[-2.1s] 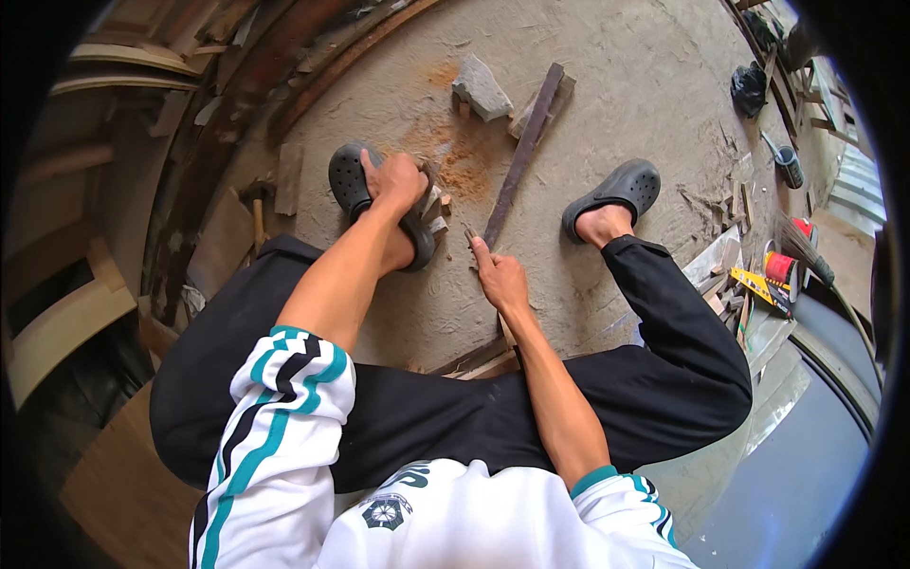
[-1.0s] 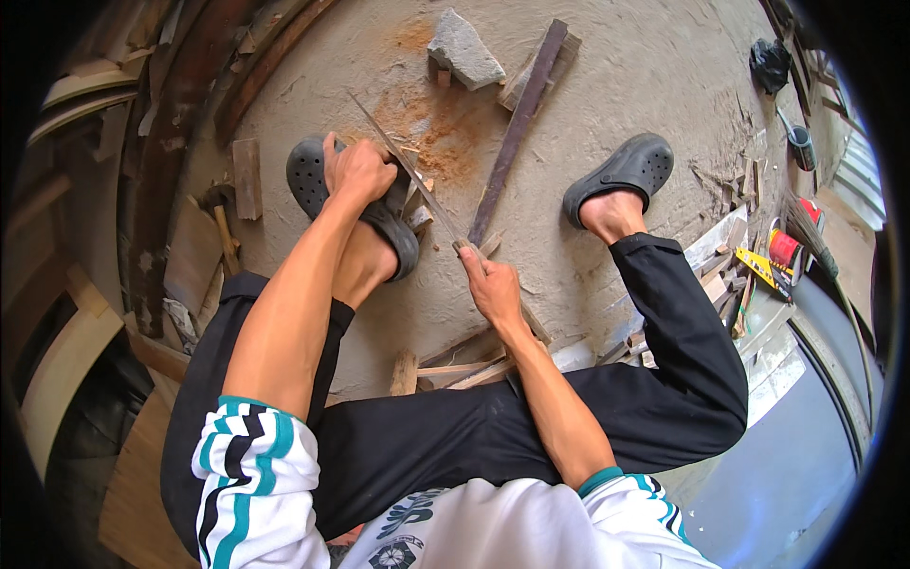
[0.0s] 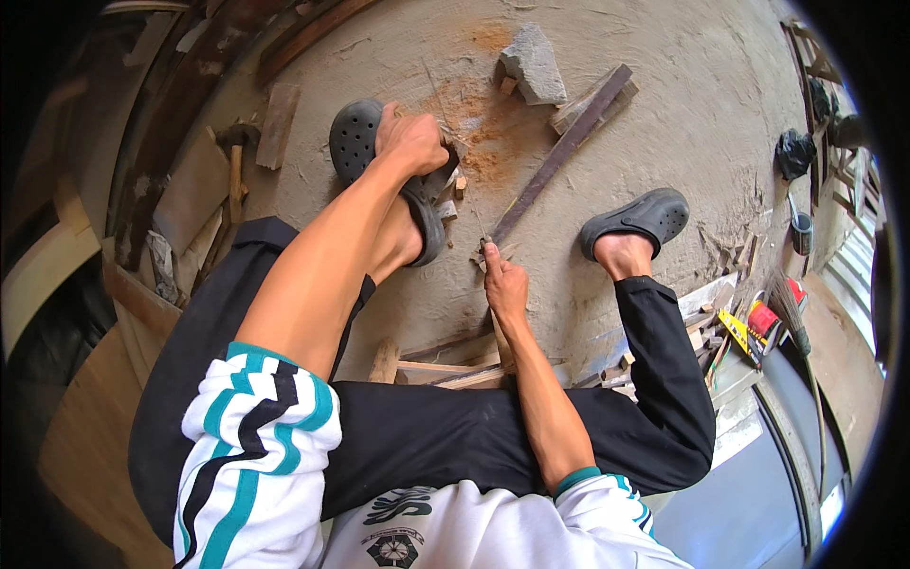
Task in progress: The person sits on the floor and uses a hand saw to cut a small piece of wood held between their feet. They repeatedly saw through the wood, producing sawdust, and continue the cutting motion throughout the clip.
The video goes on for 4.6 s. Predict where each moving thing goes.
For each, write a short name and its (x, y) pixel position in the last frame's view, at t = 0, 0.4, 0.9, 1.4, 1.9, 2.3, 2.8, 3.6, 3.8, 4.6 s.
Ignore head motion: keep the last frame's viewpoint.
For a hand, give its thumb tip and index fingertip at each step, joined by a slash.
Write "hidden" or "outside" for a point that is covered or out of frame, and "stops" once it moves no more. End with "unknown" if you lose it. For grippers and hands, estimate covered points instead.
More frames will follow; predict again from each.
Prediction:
hand saw with wooden handle: (466, 185) (467, 188) (457, 137) (468, 193) (450, 134) (463, 163) (471, 199) (470, 169) (474, 211) (485, 239)
left hand: (429, 152)/(421, 156) (425, 154)/(421, 155) (429, 154)/(426, 154) (425, 156)/(421, 156) (428, 150)/(424, 151) (428, 154)/(424, 153) (425, 152)/(423, 151) (429, 148)/(435, 144) (422, 152)/(430, 148) (437, 146)/(425, 149)
right hand: (488, 246)/(493, 281) (490, 244)/(495, 280) (483, 221)/(485, 255) (493, 266)/(498, 298) (483, 206)/(485, 239) (488, 231)/(491, 260) (498, 258)/(506, 296) (488, 221)/(494, 259) (496, 267)/(499, 305) (496, 299)/(506, 307)

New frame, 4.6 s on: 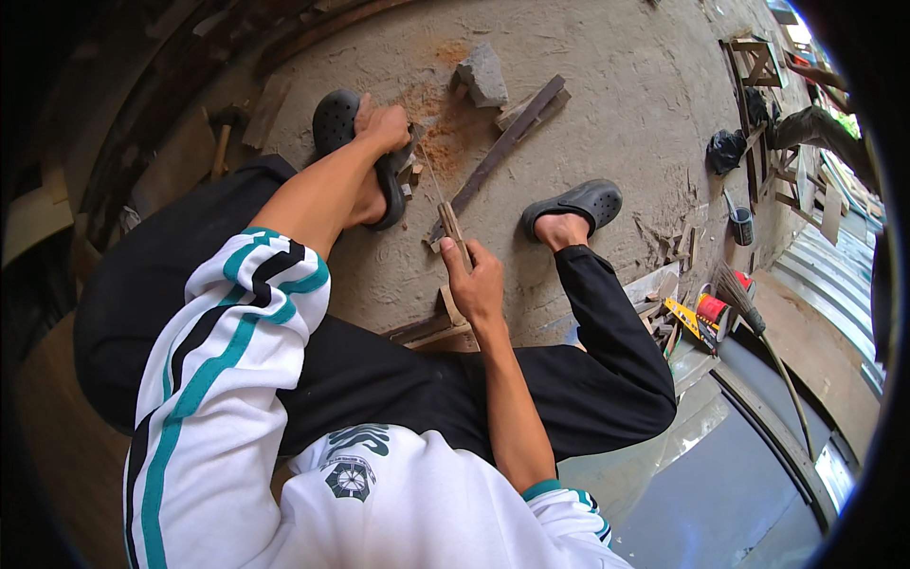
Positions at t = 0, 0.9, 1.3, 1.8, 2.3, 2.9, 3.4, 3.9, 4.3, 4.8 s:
hand saw with wooden handle: (438, 192) (438, 193) (493, 179) (457, 186) (418, 153) (412, 148) (416, 141) (428, 173) (422, 158) (417, 134)
short dark wood strip: (405, 147) (403, 153) (400, 155) (406, 142) (394, 146) (403, 148) (407, 147) (409, 149) (407, 142) (402, 121)
right hand: (447, 242)/(456, 258) (452, 243)/(454, 262) (507, 261)/(500, 282) (466, 246)/(454, 257) (436, 220)/(434, 243) (432, 194)/(430, 223) (438, 204)/(439, 231) (445, 223)/(448, 257) (445, 219)/(446, 257) (433, 191)/(432, 231)

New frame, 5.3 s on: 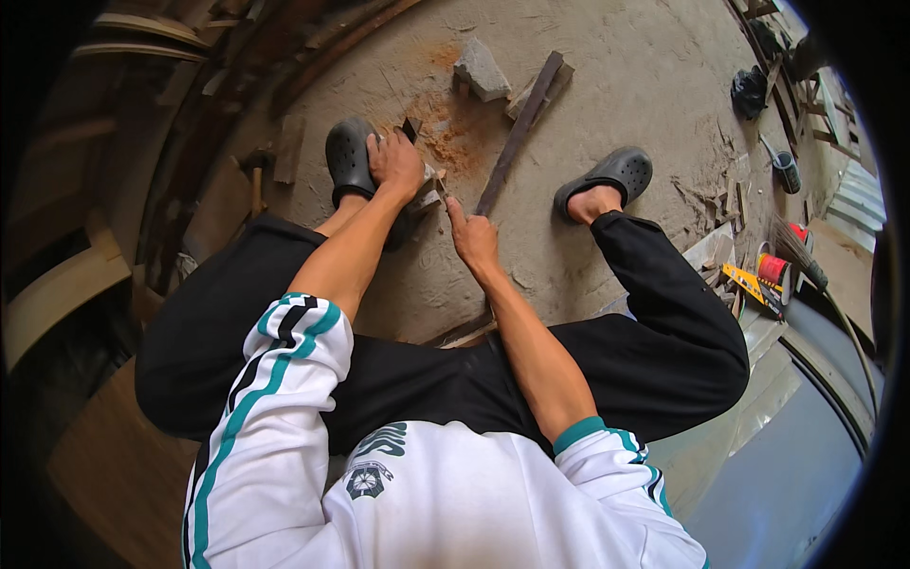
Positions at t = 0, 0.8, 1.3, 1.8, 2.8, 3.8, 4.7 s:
hand saw with wooden handle: (422, 154) (422, 136) (420, 144) (417, 142) (483, 145) (493, 135) (498, 147)
short dark wood strip: (408, 132) (404, 125) (407, 144) (397, 124) (389, 146) stops
brown wooden stick: (419, 206) (419, 206) (419, 206) (419, 206) hidden (408, 164) (407, 242)
left hand: (409, 150)/(398, 133) (408, 135)/(392, 131) (402, 133)/(392, 134) (391, 119)/(389, 130) (449, 200)/(451, 188) (403, 122)/(405, 113) (487, 238)/(484, 225)
right hand: (450, 199)/(460, 233) (455, 194)/(468, 233) (454, 200)/(470, 238) (453, 199)/(470, 237) (503, 197)/(507, 241) (515, 192)/(514, 235) (517, 205)/(512, 245)

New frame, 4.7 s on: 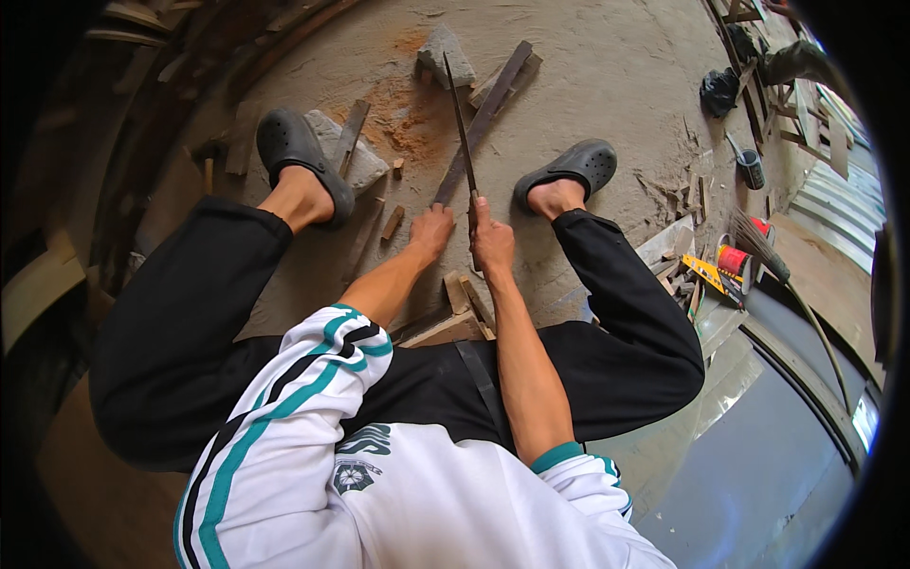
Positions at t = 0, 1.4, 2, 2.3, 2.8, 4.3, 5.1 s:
hand saw with wooden handle: (464, 139) (459, 127) (394, 122) (383, 131) (390, 142) (392, 161) (393, 155)
short dark wood strip: (350, 137) (362, 116) stops
left hand: (447, 231)/(445, 217) (342, 108)/(344, 119) (348, 106)/(350, 120) (346, 105)/(347, 117) (348, 105)/(348, 115) (355, 104)/(358, 122) (352, 102)/(357, 119)
right hand: (481, 198)/(474, 239) (474, 192)/(469, 234) (425, 189)/(435, 227) (419, 186)/(431, 222) (416, 185)/(430, 221) (414, 196)/(427, 231) (416, 188)/(432, 227)

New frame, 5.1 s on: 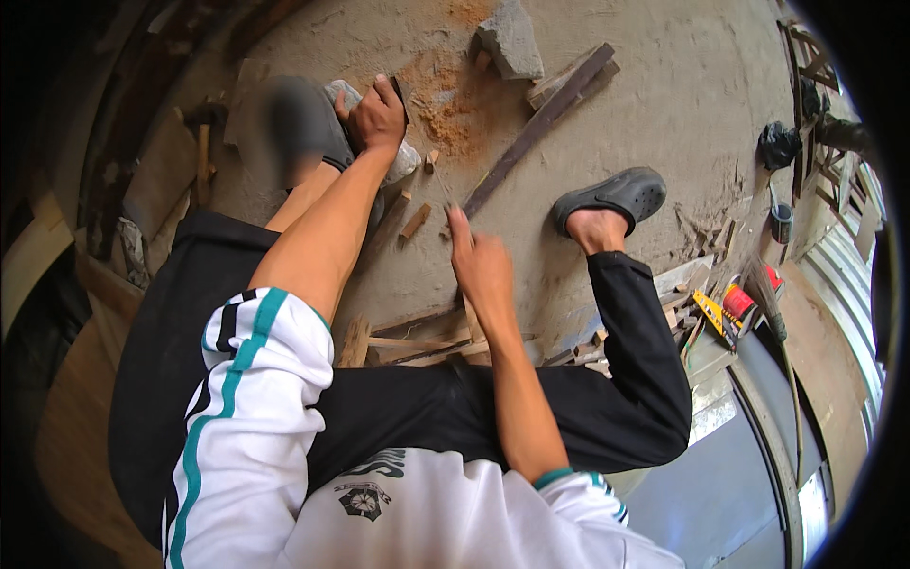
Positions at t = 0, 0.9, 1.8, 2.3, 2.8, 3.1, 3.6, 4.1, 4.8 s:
hand saw with wooden handle: (427, 156) (417, 139) (421, 117) (423, 115) (426, 121) (432, 132) (421, 111) (430, 148) (424, 117)
left hand: (382, 75)/(384, 92) (385, 79)/(388, 98) (393, 82)/(388, 104) (396, 80)/(388, 92) (397, 80)/(393, 94) (399, 80)/(393, 92) stops
right hand: (452, 207)/(460, 247) (446, 192)/(454, 232) (440, 156)/(451, 201) (441, 155)/(451, 197) (447, 178)/(452, 222) (466, 212)/(470, 258) (449, 178)/(451, 220) (458, 206)/(459, 250) (455, 194)/(458, 228)

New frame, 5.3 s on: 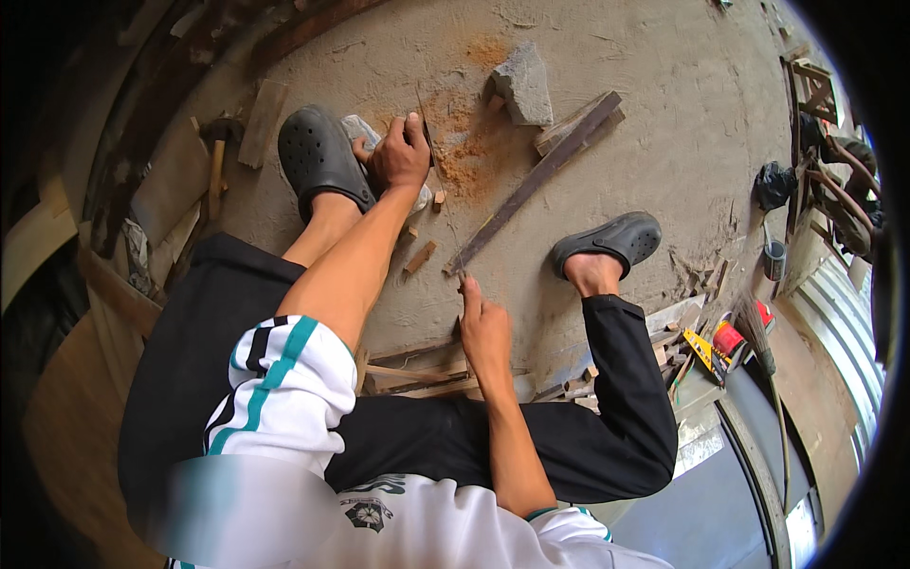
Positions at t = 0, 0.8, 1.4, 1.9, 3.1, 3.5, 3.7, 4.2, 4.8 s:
hand saw with wooden handle: (445, 206) (444, 191) (439, 174) (443, 192) (436, 135) (434, 128) (448, 207) (439, 136) (445, 200)
right hand: (465, 259)/(461, 287) (465, 243)/(462, 272) (462, 234)/(455, 259) (461, 248)/(459, 270) (458, 227)/(454, 241) (465, 217)/(461, 249) (471, 274)/(464, 297) (467, 227)/(463, 256) (470, 254)/(467, 276)

